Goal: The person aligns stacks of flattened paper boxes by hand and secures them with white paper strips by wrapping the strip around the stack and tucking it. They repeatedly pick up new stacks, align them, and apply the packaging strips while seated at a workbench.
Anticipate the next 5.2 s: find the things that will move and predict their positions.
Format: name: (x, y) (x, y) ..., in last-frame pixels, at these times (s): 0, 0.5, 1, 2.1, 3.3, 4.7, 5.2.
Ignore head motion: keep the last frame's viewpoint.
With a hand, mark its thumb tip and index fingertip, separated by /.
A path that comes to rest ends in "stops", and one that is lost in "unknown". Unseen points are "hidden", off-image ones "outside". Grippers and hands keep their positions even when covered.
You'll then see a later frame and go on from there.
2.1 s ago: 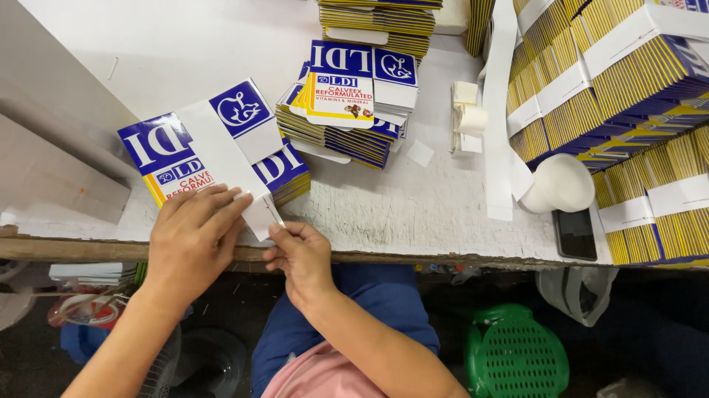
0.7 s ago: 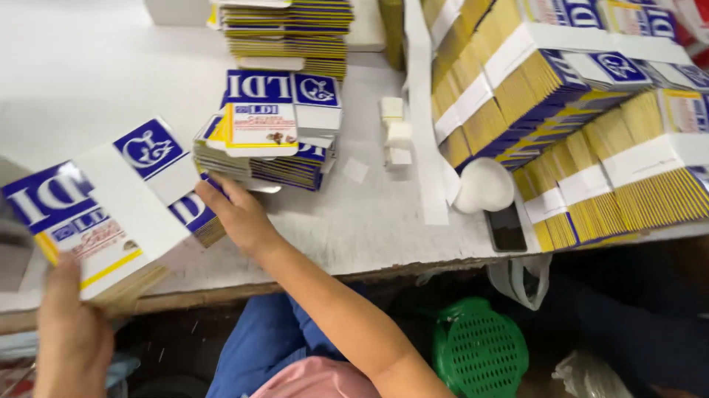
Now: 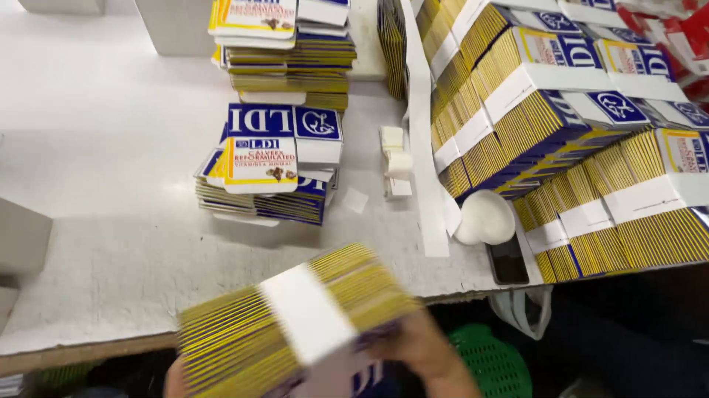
banded bundle of flattened boxes: (297, 329) (401, 262) (398, 257) (394, 257) (419, 226) outside outside
left hand: (192, 395)/(180, 346) (353, 308)/(332, 212) (345, 297)/(315, 214) (333, 292)/(323, 222) (351, 237)/(337, 198) unknown
right hand: (366, 353)/(357, 287) (439, 285)/(462, 221) (440, 294)/(468, 215) (447, 287)/(437, 208) (539, 270)/(499, 216) outside/(670, 3) outside/(688, 6)

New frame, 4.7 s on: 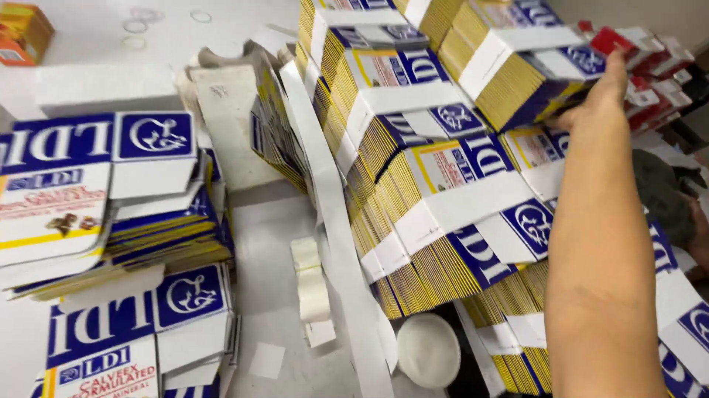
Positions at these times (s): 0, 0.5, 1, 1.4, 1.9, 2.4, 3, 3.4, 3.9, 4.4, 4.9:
stack of flattened LDI boxes: (138, 337) (138, 337) (138, 337) (138, 337) (163, 354) outside outside outside outside outside outside
right hand: (626, 48)/(576, 52) (626, 49)/(594, 50) (624, 132)/(605, 85) (277, 387)/(266, 355) (203, 351)/(210, 337) (295, 374)/(291, 346) outside outside outside outside outside

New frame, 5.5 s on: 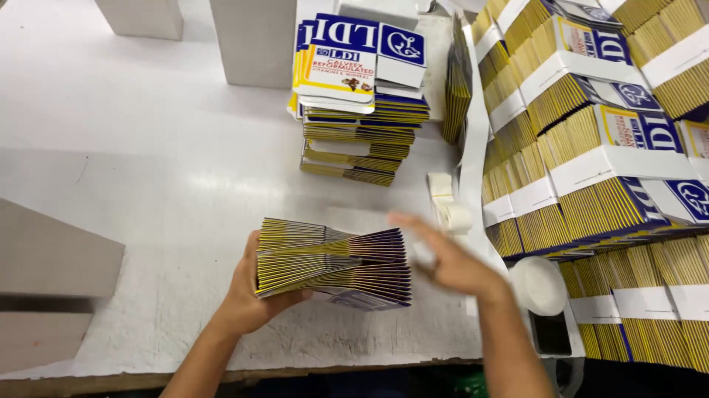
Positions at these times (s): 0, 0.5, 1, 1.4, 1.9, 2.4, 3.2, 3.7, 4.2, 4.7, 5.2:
stack of flattened LDI boxes: (332, 262) (337, 264) (324, 242) (315, 233) (344, 275) (344, 260) (367, 267) (354, 215) (371, 195) (358, 194) (356, 189)
small batch of flattened LDI boxes: (357, 64) (349, 61) (447, 119) (532, 169) (588, 185) (354, 302) hidden hidden hidden hidden hidden
left hand: (314, 292)/(290, 234) (313, 292)/(288, 233) (315, 274)/(281, 233) (310, 247)/(271, 229) (313, 257)/(305, 239) (306, 256)/(317, 257) (330, 328)/(306, 216) (327, 264)/(297, 178) (324, 259)/(336, 199) (331, 259)/(286, 191) (328, 250)/(281, 148)
right hand: (405, 270)/(394, 216) (324, 113)/(328, 70) unknown

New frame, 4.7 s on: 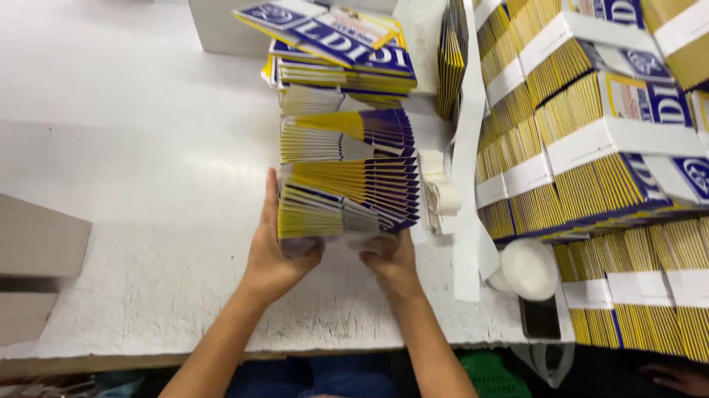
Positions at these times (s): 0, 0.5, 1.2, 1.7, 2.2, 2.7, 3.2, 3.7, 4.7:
stack of flattened LDI boxes: (346, 177) (344, 171) (369, 280) (398, 277) (386, 273) (382, 283) (379, 286) (375, 278) (357, 244)
left hand: (317, 244)/(269, 173) (315, 235)/(265, 128) (334, 318)/(281, 213) (352, 329)/(301, 231) (337, 316)/(334, 235) (335, 327)/(318, 219) (335, 333)/(316, 216) (337, 313)/(317, 231) (315, 275)/(310, 207)
right hand: (366, 256)/(389, 203) (362, 229)/(357, 193) (378, 306)/(387, 273) (383, 297)/(385, 269) (486, 273)/(484, 185) (353, 216)/(340, 224) (352, 219)/(330, 212) (384, 196)/(376, 161) (372, 276)/(384, 253)

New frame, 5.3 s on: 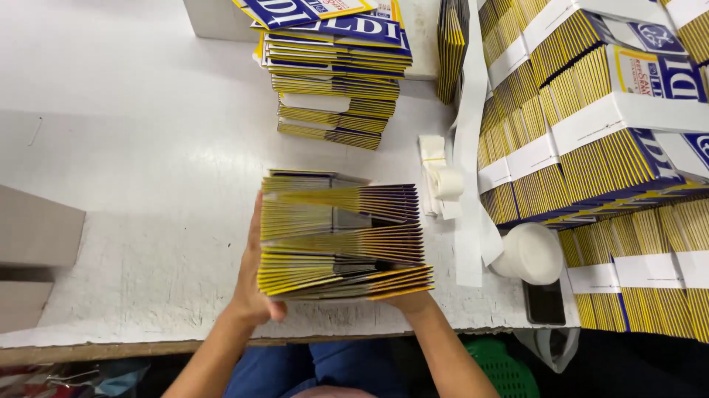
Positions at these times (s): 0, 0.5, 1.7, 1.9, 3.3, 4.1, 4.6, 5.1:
stack of flattened LDI boxes: (341, 238) (350, 228) (358, 250) (354, 249) (349, 250) hidden hidden hidden
white paper strip: hidden hidden hidden hidden hidden (469, 147) (493, 114) (606, 146)
left hand: (286, 313)/(261, 197) (320, 311)/(324, 148) (312, 320)/(263, 210) (318, 322)/(263, 220) (315, 303)/(289, 232) unknown
right hand: (363, 274)/(367, 240) (349, 275)/(359, 225) (378, 297)/(383, 255) (370, 304)/(372, 272) (376, 315)/(375, 260) (459, 164)/(467, 159) (502, 126)/(504, 120) (594, 169)/(642, 92)

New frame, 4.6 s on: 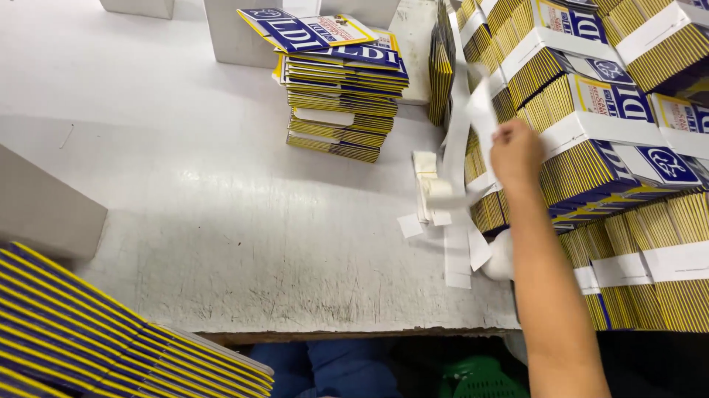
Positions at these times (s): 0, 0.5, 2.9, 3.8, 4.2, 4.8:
stack of flattened LDI boxes: hidden hidden hidden hidden (301, 303) (190, 330)
white paper strip: (485, 127) (575, 136) (385, 226) (415, 223) (415, 223) (396, 220)
right hand: (493, 142)/(495, 137) (571, 166)/(604, 103) (382, 293)/(387, 277) (394, 261)/(396, 245) (446, 252)/(419, 235) (373, 252)/(380, 226)

